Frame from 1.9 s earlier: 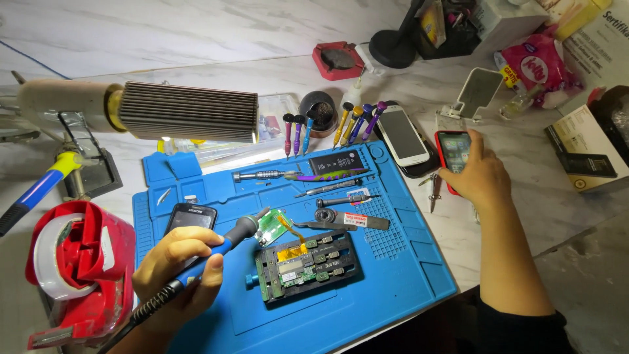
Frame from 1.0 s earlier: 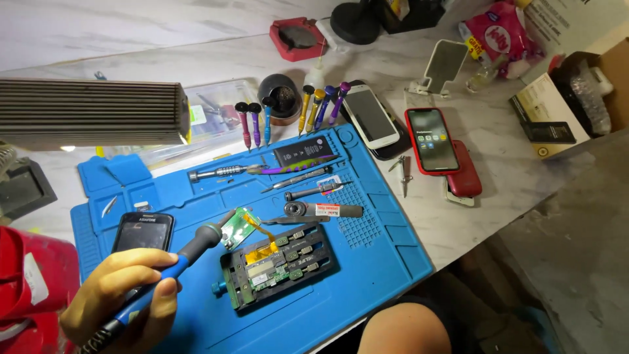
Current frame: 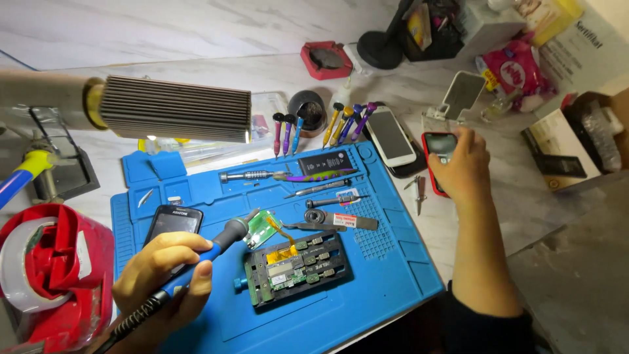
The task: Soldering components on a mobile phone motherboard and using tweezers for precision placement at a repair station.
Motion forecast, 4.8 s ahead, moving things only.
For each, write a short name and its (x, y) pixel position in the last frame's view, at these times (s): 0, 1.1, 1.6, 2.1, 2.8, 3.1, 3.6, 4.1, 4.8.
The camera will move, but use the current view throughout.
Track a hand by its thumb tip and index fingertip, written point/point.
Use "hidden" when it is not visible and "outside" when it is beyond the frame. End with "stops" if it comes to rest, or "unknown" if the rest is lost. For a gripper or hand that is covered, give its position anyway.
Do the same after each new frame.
blue and grey soldering iron: (198, 263) (202, 250) (204, 249) (194, 257) (207, 252) (210, 249) (208, 248) (204, 249) (195, 251)
smartphone in red case: (443, 162) (485, 108) (473, 79) (411, 103) stops
metal tweezers: (316, 226) (316, 226) (316, 226) (316, 226) (314, 224) (314, 214) (305, 199) (324, 180) (292, 186)
left hand: (207, 264)/(195, 261) (207, 253)/(197, 254) (206, 253)/(197, 252) (202, 252)/(193, 251) (212, 250)/(203, 251) (214, 249)/(205, 250) (213, 249)/(202, 250) (210, 249)/(198, 249) (202, 251)/(186, 251)
right hand: (429, 156)/(452, 135) (465, 101)/(533, 64) (465, 74)/(512, 44) (395, 135)/(406, 120) (342, 230)/(338, 230) (341, 221)/(343, 223) (314, 211)/(307, 211) (338, 162)/(337, 162) (296, 198)/(289, 192)

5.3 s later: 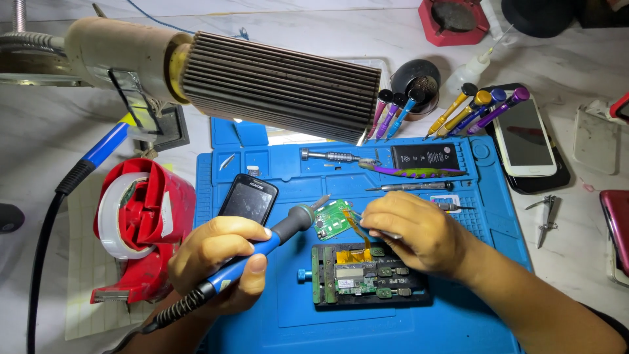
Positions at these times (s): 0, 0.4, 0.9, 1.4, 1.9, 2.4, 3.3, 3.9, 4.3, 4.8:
blue and grey soldering iron: (258, 249) (259, 249) (259, 253) (262, 253) (251, 246) (253, 247) (291, 241) (292, 241) (292, 239) (293, 244)
metal tweezers: (375, 225) (397, 220) (392, 230) (407, 230) (359, 242) (357, 232) (408, 199) stops
small green circuit board with orange flex cable: (332, 219) (332, 219) (332, 219) (332, 219) (334, 220) (342, 211) (347, 209) stops
left hand: (261, 255)/(246, 249) (261, 257)/(248, 250) (263, 258)/(250, 253) (268, 257)/(254, 252) (258, 251)/(241, 245) (259, 253)/(244, 247) (292, 246)/(284, 243) stops
right hand: (374, 231)/(362, 223) (393, 226)/(384, 220) (389, 238)/(380, 233) (404, 238)/(395, 232) (361, 251)/(351, 238) (359, 236)/(353, 229) (398, 202)/(396, 196) stops

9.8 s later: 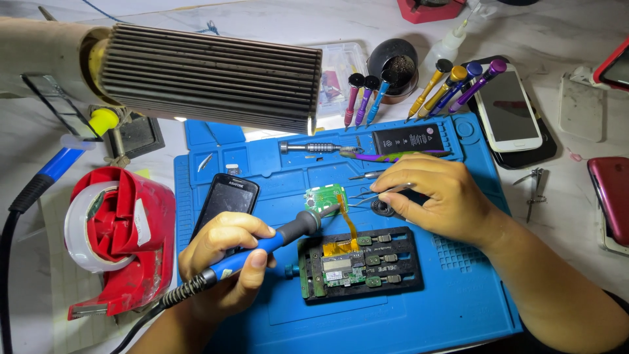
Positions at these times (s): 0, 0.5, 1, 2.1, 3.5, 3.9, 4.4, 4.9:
blue and grey soldering iron: (263, 248) (267, 243) (271, 247) (269, 243) (270, 250) (256, 239) (248, 245) (249, 249)
metal tweezers: (382, 194) (381, 196) (381, 196) (382, 196) (383, 197) (391, 200) (340, 235) (334, 229)
right hand: (380, 198)/(377, 190) (376, 201)/(373, 193) (376, 200)/(373, 194) (378, 200)/(374, 195) (377, 200)/(374, 196) (384, 205)/(383, 202) (344, 255)/(354, 248) (338, 248)/(346, 251)

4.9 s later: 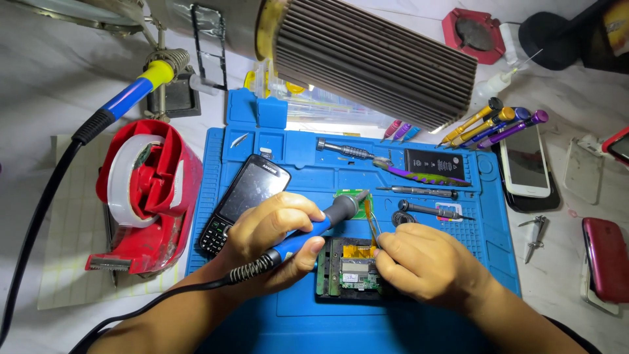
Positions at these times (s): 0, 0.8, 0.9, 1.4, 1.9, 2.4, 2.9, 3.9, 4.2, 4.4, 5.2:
metal tweezers: (375, 231) (403, 231) (404, 231) (403, 232) (402, 233) (402, 233) (402, 236) (391, 238) stops
right hand: (378, 250)/(384, 253) (398, 227)/(407, 233) (399, 227)/(409, 235) (399, 227)/(406, 233) (397, 229)/(409, 239) (397, 230)/(409, 239) (397, 229)/(408, 239) (391, 239)/(406, 245) stops

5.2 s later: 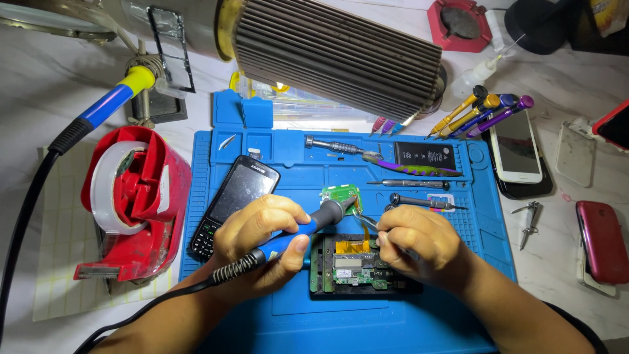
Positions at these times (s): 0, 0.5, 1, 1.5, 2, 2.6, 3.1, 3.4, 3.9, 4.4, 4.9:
blue and grey soldering iron: (297, 233) (297, 231) (310, 222) (297, 206) (310, 213) (308, 222) stops
metal tweezers: (381, 233) (510, 157) (540, 140) (437, 180) (420, 195) (413, 203) stops
left hand: (305, 238)/(295, 230) (304, 235)/(297, 227) (305, 233)/(294, 222) (292, 211)/(279, 199) (304, 226)/(291, 210) (305, 230)/(293, 217) (310, 232)/(297, 218) stops
right hand: (382, 236)/(394, 240) (512, 164)/(528, 168) (546, 136)/(553, 138) (434, 184)/(437, 175) (406, 204)/(414, 193) (403, 210)/(406, 201) stops

